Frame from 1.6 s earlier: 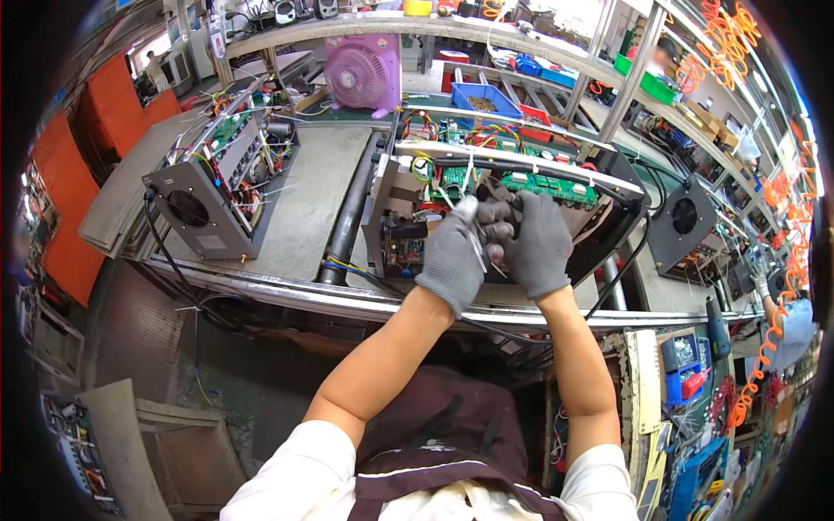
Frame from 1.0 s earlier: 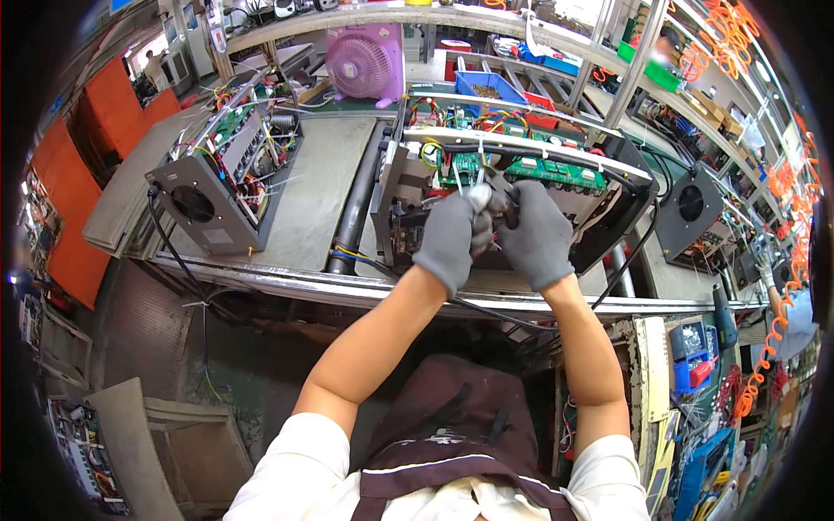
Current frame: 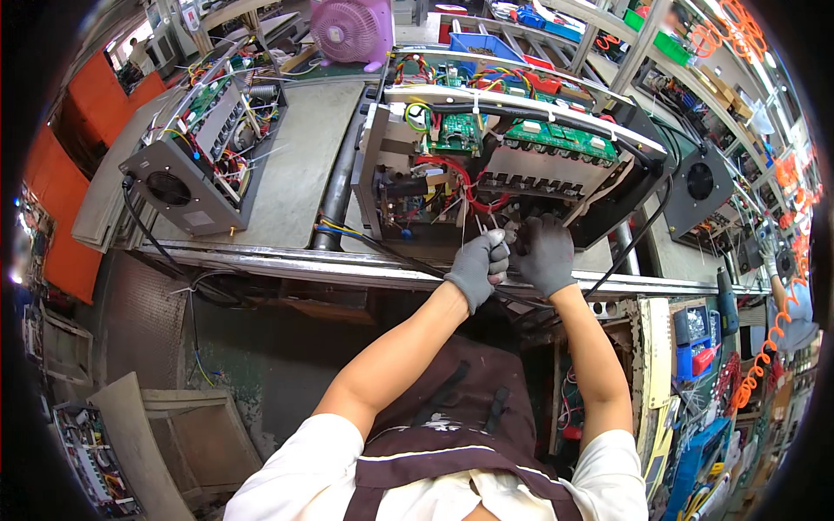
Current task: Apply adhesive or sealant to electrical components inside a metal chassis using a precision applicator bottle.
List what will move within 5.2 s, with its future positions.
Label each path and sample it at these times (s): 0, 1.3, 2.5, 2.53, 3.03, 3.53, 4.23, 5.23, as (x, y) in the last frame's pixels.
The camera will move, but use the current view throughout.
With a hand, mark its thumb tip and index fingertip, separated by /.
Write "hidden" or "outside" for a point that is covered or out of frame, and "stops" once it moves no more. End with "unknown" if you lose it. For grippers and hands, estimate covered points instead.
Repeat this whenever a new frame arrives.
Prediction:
small wire cutters: (519, 242) hidden (488, 216) (487, 216) (487, 219) (551, 339) (649, 485) hidden
bunch of white zip tie offcuts: (485, 231) (462, 215) (460, 204) (460, 204) (455, 208) (352, 356) hidden hidden
left hand: (500, 230)/(506, 236) (467, 210)/(463, 222) (469, 200)/(482, 216) (470, 201)/(483, 217) (471, 206)/(481, 222) (358, 346)/(363, 353) (307, 289)/(317, 296) (358, 69)/(364, 60)
right hand: (519, 244)/(527, 227) (499, 236)/(505, 216) (484, 228)/(504, 203) (485, 227)/(503, 204) (495, 219)/(501, 206) (541, 351)/(550, 334) (650, 479)/(668, 478) (697, 376)/(711, 379)

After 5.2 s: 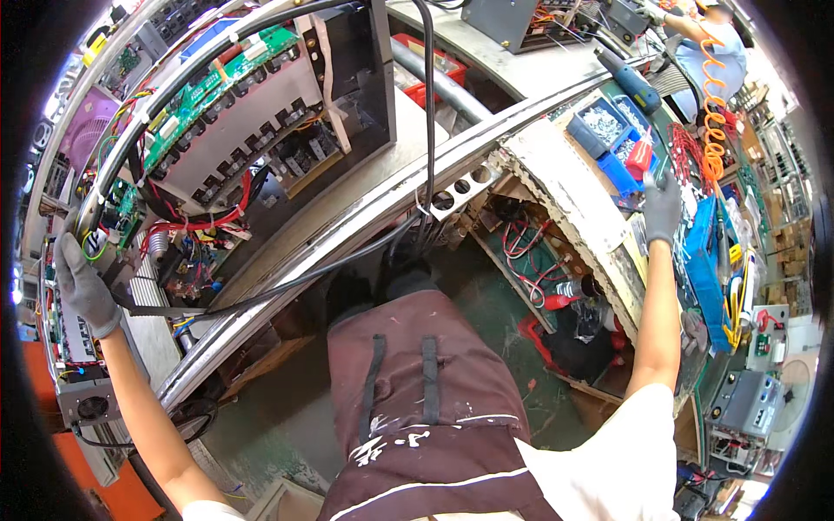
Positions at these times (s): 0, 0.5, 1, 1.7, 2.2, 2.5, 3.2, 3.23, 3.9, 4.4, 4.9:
red applicator bottle: (639, 159) (657, 140) (262, 296) (204, 304) (216, 281) (220, 270) (242, 257) (242, 257) (226, 251) (239, 255) (245, 278)
left hand: (66, 243)/(70, 221) (81, 221)/(80, 204) (74, 219)/(76, 206) (78, 227)/(76, 220) (81, 219)/(79, 208) stops
right hand: (643, 175)/(662, 168) (639, 140)/(660, 145) (370, 255)/(388, 199) (237, 293)/(232, 258) (234, 275)/(243, 236) (233, 268)/(249, 226) (262, 240)/(273, 216) (260, 241)/(272, 217) (220, 260)/(241, 214) (265, 236)/(275, 216) (290, 256)/(309, 216)

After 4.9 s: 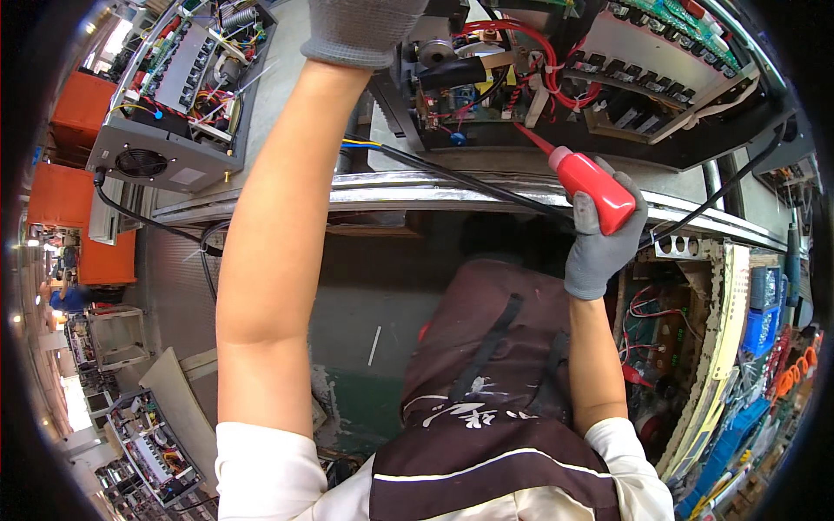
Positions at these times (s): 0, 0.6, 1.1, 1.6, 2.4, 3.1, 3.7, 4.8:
red applicator bottle: (592, 186) (567, 182) (563, 177) (614, 177) (584, 190) (518, 168) (635, 200) (644, 169)
right hand: (583, 188)/(621, 173) (542, 186)/(595, 166) (541, 185)/(591, 166) (633, 188)/(627, 162) (566, 196)/(618, 188) (515, 198)/(496, 183) (654, 219)/(654, 190) (635, 167)/(659, 168)

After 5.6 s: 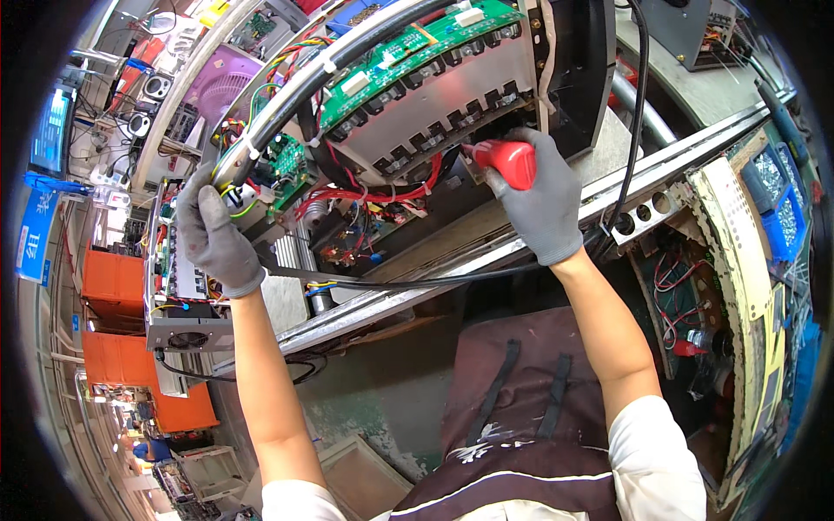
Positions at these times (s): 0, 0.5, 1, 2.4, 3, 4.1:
red applicator bottle: (508, 160) (567, 189) (590, 217) (523, 172) (282, 285) (429, 209)
left hand: (201, 190)/(204, 168) (203, 190)/(206, 167) (215, 172)/(215, 158) (204, 209)/(218, 173) (217, 203)/(217, 168) (204, 204)/(221, 167)
right hand: (488, 170)/(516, 134) (579, 187)/(582, 172) (627, 213)/(595, 196) (541, 229)/(553, 92) (332, 299)/(227, 291) (427, 240)/(476, 111)

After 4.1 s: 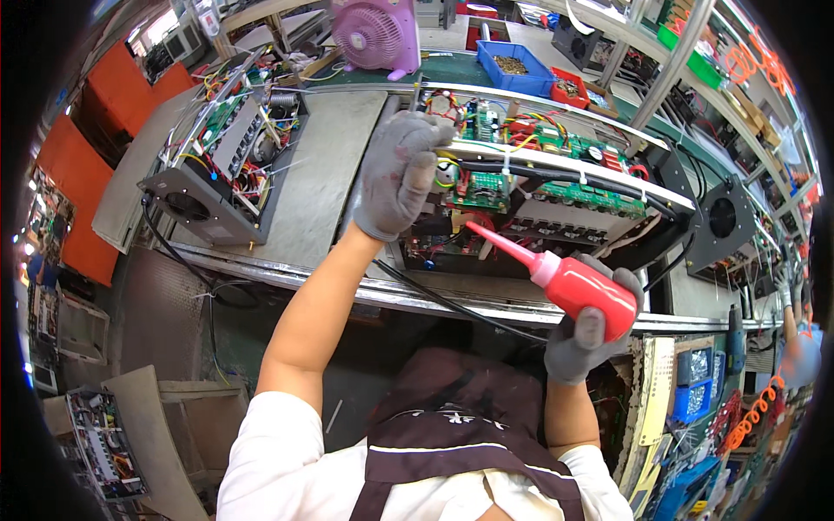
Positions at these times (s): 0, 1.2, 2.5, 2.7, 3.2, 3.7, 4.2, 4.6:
red applicator bottle: (582, 292) (586, 325) (677, 198) (667, 183) (579, 61) (703, 124) (681, 138) (651, 115)
left hand: (434, 154)/(448, 134) (414, 155)/(426, 122) (452, 153)/(441, 159) (454, 156)/(443, 159) (478, 172)/(456, 162) (451, 163)/(438, 168) (441, 164)/(432, 168) (442, 162)/(433, 168)
right hand: (595, 310)/(619, 266) (614, 328)/(588, 312) (714, 182)/(674, 184) (701, 161)/(667, 172) (583, 25)/(577, 40) (719, 96)/(690, 102) (676, 138)/(687, 109) (640, 130)/(634, 87)

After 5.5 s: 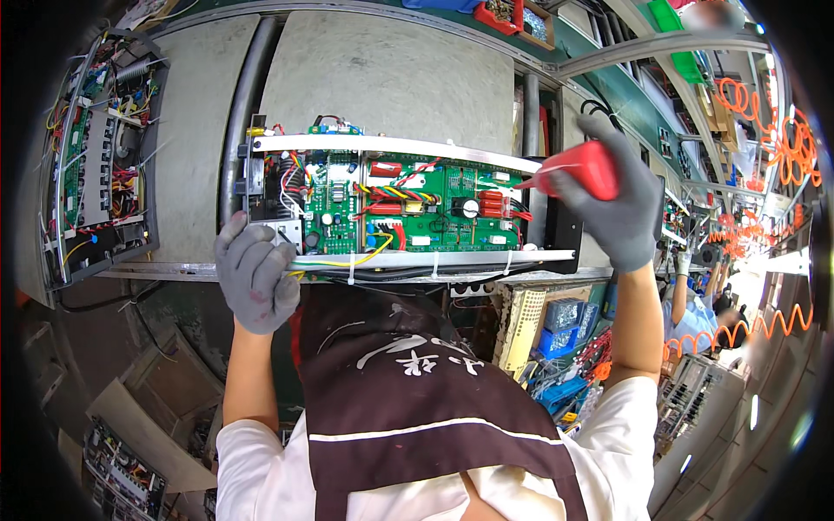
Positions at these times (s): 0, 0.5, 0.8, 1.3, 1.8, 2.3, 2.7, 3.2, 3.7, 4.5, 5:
red applicator bottle: (577, 172) (620, 203) (589, 222) (552, 161) (522, 135) (534, 147) (571, 149) (580, 137) (583, 129) (590, 145) (514, 181)
open metal chassis with circuit boards: (409, 206) (411, 214) (404, 217) (394, 210) (397, 206) (394, 205) (401, 217) (386, 209) (380, 197) (396, 190) (396, 190)
left hand: (297, 268)/(288, 250) (289, 275)/(282, 252) (295, 278)/(283, 254) (299, 266)/(287, 248) (310, 271)/(293, 247) (311, 266)/(293, 245) (425, 228)/(429, 200) (414, 213)/(408, 207) (409, 199)/(406, 200) (399, 198)/(403, 182) (379, 279)/(381, 243)
right hand: (564, 174)/(588, 124) (659, 207)/(618, 171) (610, 222)/(621, 178) (565, 145)/(583, 123) (534, 115)/(535, 94) (548, 130)/(552, 108) (600, 136)/(583, 121) (603, 129)/(586, 119) (607, 122)/(585, 121) (625, 149)/(597, 127) (523, 171)/(543, 123)

